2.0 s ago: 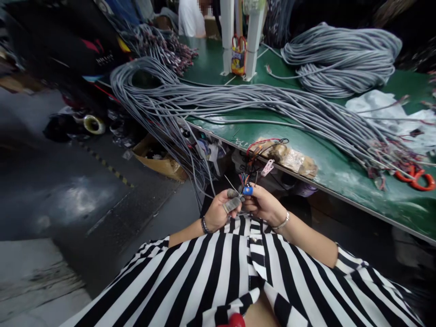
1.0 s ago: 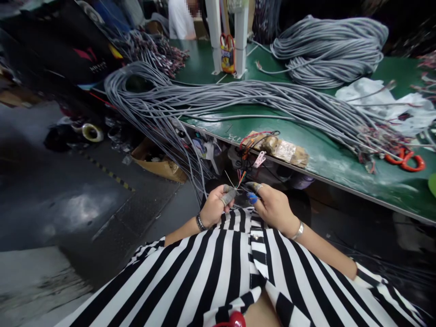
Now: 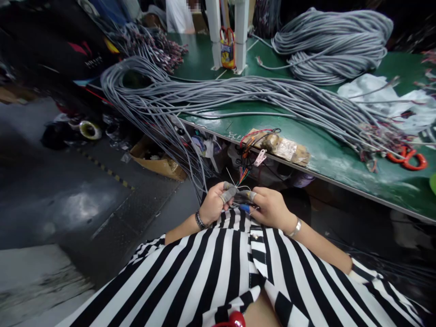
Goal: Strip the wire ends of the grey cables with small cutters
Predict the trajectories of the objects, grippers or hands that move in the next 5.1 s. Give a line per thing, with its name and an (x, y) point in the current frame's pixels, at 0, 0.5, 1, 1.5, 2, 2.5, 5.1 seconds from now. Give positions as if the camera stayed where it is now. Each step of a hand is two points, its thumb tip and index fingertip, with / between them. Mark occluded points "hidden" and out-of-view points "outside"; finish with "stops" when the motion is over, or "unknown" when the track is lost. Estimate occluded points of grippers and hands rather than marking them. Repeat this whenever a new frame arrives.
small black cutters: (242, 198) (245, 194) (246, 191) (245, 194) (246, 192) (264, 181) (366, 169)
left hand: (236, 190)/(233, 193) (238, 192)/(235, 196) (238, 193)/(235, 196) (239, 194)/(236, 196) (246, 199)/(239, 196) (241, 192)/(233, 191) (241, 209)/(235, 221)
right hand: (248, 205)/(249, 202) (251, 198)/(251, 196) (253, 196)/(252, 192) (249, 198)/(248, 198) (249, 197)/(253, 203) (267, 185)/(263, 179) unknown

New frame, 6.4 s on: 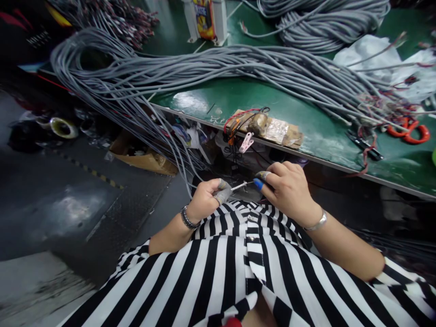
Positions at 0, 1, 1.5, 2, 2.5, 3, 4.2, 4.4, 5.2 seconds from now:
thin metal pick tool: (253, 182) (252, 182) (255, 173) (272, 170) (289, 191) (288, 196) (283, 198) (283, 189) (277, 201)
grey cable: (235, 188) (238, 189) (239, 206) (244, 178) (263, 187) (269, 193) (263, 195) (267, 193) (263, 195)
left hand: (230, 192)/(229, 195) (236, 195)/(234, 197) (242, 206)/(240, 208) (244, 183)/(242, 188) (249, 190)/(261, 184) (251, 195)/(264, 192) (255, 196)/(253, 198) (256, 200)/(253, 204) (254, 198)/(250, 200)
right hand: (259, 182)/(264, 181) (259, 184)/(255, 185) (264, 177)/(263, 179) (281, 177)/(276, 174) (302, 196)/(296, 192) (300, 200)/(298, 202) (294, 202)/(289, 202) (293, 194)/(288, 194) (283, 203)/(285, 206)

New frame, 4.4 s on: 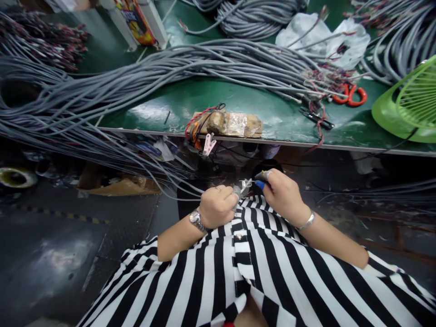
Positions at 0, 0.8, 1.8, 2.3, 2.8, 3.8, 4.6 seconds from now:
thin metal pick tool: (255, 180) (250, 194) (247, 182) (240, 184) (245, 185) (245, 182) (242, 178)
grey cable: (241, 189) (237, 192) (231, 189) stops
left hand: (232, 199)/(231, 203) (229, 198)/(227, 201) (232, 192)/(228, 198) (230, 193)/(226, 194) (225, 191)/(231, 190) (228, 190)/(228, 195) (229, 190)/(230, 196)
right hand: (265, 182)/(261, 184) (256, 195)/(259, 197) (256, 184)/(254, 184) (246, 184)/(246, 187) (253, 187)/(252, 186) (252, 183)/(251, 182) (247, 182)/(245, 182)

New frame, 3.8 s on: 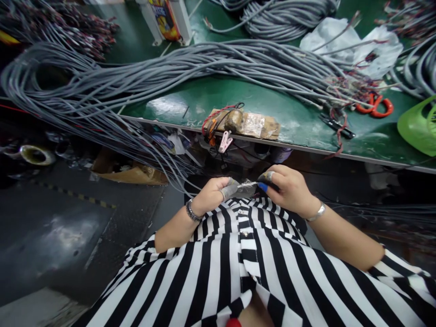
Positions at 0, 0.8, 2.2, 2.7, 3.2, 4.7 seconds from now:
thin metal pick tool: (258, 183) (254, 178) (265, 166) (270, 182) (269, 182) (276, 159)
grey cable: (242, 186) (243, 186) (237, 177) (249, 183) (248, 185) (247, 189)
left hand: (241, 189)/(239, 193) (242, 189)/(241, 195) (236, 181)/(237, 187) (245, 186)/(246, 184) (241, 186)/(241, 188) (244, 195)/(242, 197)
right hand: (265, 184)/(264, 183) (260, 182)/(257, 182) (273, 170)/(274, 170) (283, 184)/(285, 186) (279, 185)/(280, 187) (277, 167)/(277, 168)

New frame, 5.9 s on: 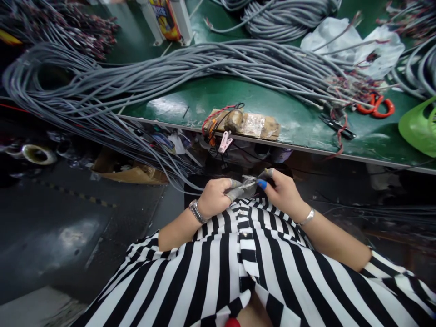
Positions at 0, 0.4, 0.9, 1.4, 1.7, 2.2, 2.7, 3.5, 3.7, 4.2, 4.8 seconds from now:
thin metal pick tool: (257, 179) (263, 182) (258, 179) (259, 179) (256, 181) (254, 178) (253, 190) (253, 173) (255, 179) (251, 175) (258, 173)
left hand: (244, 194)/(244, 191) (236, 185)/(241, 182) (237, 189)/(237, 184) (235, 187)/(236, 184) (235, 188)/(238, 187) (237, 190)/(238, 190) (236, 187)/(239, 187) (240, 194)/(243, 194) (238, 192)/(240, 193) (242, 195)/(241, 197) (241, 189)/(242, 191)
right hand: (263, 178)/(264, 180) (273, 181)/(271, 178) (270, 180)/(267, 180) (267, 181)/(266, 180) (264, 184)/(264, 183) (261, 184)/(263, 180) (259, 191)/(264, 192) (261, 175)/(261, 176) (259, 184)/(259, 186) (258, 177)/(260, 181) (259, 180)/(264, 182)

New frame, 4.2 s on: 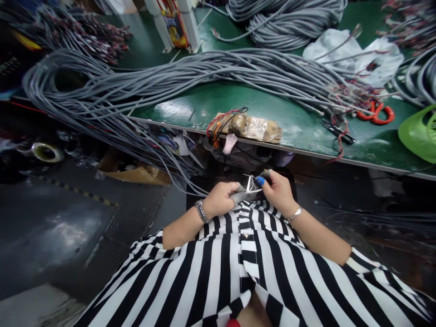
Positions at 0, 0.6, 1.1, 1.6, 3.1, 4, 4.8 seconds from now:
thin metal pick tool: (253, 176) (260, 175) (262, 179) (262, 187) (278, 186) (268, 187) (271, 187)
grey cable: (247, 191) (249, 185) (253, 184) hidden hidden hidden hidden
grey cable: hidden hidden hidden (233, 169) (258, 187) stops
left hand: (244, 196)/(244, 198) (244, 189)/(244, 192) (248, 185)/(241, 190) (230, 168)/(230, 178) (245, 189)/(250, 187) (241, 189)/(247, 187) (240, 190)/(249, 187)
right hand: (260, 178)/(262, 183) (261, 181)/(266, 183) (264, 184)/(267, 186) (261, 190)/(264, 192) (292, 188)/(293, 191) (275, 187)/(280, 190) (278, 188)/(287, 190)

